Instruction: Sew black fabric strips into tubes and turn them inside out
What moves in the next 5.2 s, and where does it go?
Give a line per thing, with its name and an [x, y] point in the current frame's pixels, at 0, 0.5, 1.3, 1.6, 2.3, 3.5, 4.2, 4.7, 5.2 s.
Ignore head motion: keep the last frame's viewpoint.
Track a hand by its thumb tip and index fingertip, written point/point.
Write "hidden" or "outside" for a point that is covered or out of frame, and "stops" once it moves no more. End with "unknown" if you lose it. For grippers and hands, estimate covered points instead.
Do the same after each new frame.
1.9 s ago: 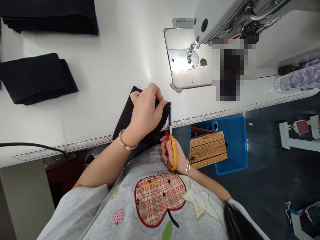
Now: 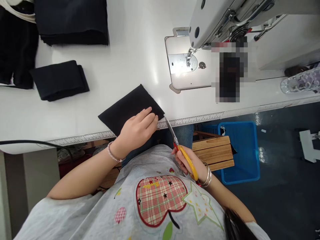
folded black fabric piece: [129, 111] [129, 110] [130, 109] [130, 109] [127, 108] [122, 105] [121, 104] [121, 105] [129, 105]
scissors with red and yellow handles: [178, 147] [179, 147] [177, 145] [178, 145] [192, 141] [264, 86] [266, 83] stops
left hand: [154, 123]/[159, 122] [154, 123]/[157, 121] [153, 123]/[157, 120] [154, 123]/[157, 120] [152, 120]/[158, 117] [147, 117]/[152, 106] [147, 117]/[153, 105] [147, 117]/[151, 107] [155, 116]/[157, 107]
right hand: [176, 149]/[174, 156] [176, 150]/[175, 157] [173, 148]/[174, 154] [175, 148]/[175, 154] [182, 146]/[192, 149] [259, 89]/[264, 95] [231, 92]/[237, 81] [226, 104]/[227, 98] [196, 121]/[189, 120]

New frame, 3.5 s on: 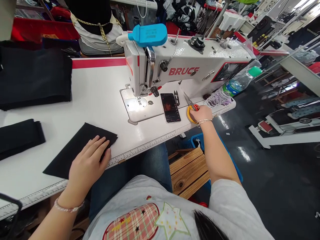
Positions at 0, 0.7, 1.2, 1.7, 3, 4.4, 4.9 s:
folded black fabric piece: [79, 147] [78, 146] [79, 147] [88, 145] [117, 142] [128, 135] [128, 135]
left hand: [109, 151]/[112, 140] [109, 151]/[112, 140] [109, 151]/[111, 141] [117, 148]/[119, 139] [135, 144]/[137, 132] [132, 120]/[123, 114] [132, 120]/[125, 120]
right hand: [191, 110]/[195, 113] [173, 116]/[175, 108] [171, 125]/[171, 120] [146, 144]/[143, 144] [152, 145]/[149, 142] [163, 127]/[161, 124] [171, 121]/[172, 116]

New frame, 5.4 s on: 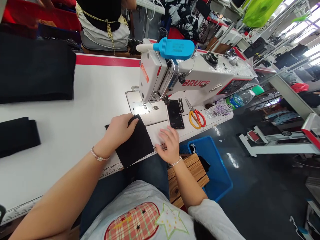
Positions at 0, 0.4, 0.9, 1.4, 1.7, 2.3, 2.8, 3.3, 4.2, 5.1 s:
folded black fabric piece: [133, 141] [133, 140] [132, 143] [129, 143] [129, 142] [128, 136] stops
left hand: [138, 120]/[130, 125] [138, 118]/[131, 125] [139, 119]/[131, 126] [134, 119]/[132, 122] [134, 119]/[133, 122] [133, 113]/[132, 117] [133, 113]/[131, 116] [132, 113]/[131, 114] stops
right hand: [156, 145]/[156, 136] [147, 157]/[142, 151] [146, 156]/[138, 153] [140, 155]/[133, 152] [140, 155]/[133, 152] [167, 134]/[168, 126] [140, 147]/[140, 134] [137, 150]/[135, 142] [140, 147]/[135, 142] [141, 146]/[134, 144]

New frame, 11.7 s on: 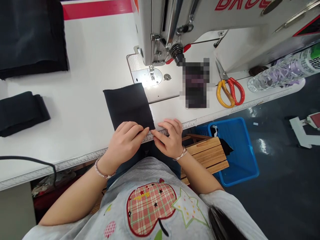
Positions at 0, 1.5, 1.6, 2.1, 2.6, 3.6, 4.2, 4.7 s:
folded black fabric piece: [129, 111] [132, 115] [132, 115] [132, 116] [138, 119] [136, 115] stops
left hand: [143, 134]/[149, 131] [142, 103]/[141, 85] [142, 103]/[142, 98] [140, 104]/[140, 100] [153, 109]/[150, 104] [135, 89]/[135, 93] stops
right hand: [155, 136]/[151, 132] [151, 132]/[149, 127] [152, 132]/[149, 127] [152, 132]/[148, 129] [157, 134]/[153, 130] [154, 129]/[148, 126] [149, 130]/[145, 128] [152, 128]/[148, 125]

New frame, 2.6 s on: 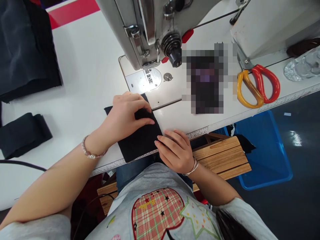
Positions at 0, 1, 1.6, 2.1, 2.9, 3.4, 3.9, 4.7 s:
folded black fabric piece: [136, 132] [133, 129] [131, 129] [133, 127] [134, 126] [136, 126] stops
left hand: [153, 119]/[149, 113] [129, 99]/[131, 102] [129, 98]/[130, 102] [130, 96]/[131, 99] [129, 98]/[131, 99] [130, 98]/[132, 100] [131, 98]/[133, 100] [136, 96]/[141, 98]
right hand: [160, 147]/[154, 144] [155, 144]/[148, 141] [149, 145]/[145, 142] [153, 142]/[148, 139] [142, 145]/[139, 142] [149, 147]/[147, 142] [149, 147]/[146, 144] [154, 144]/[149, 142]

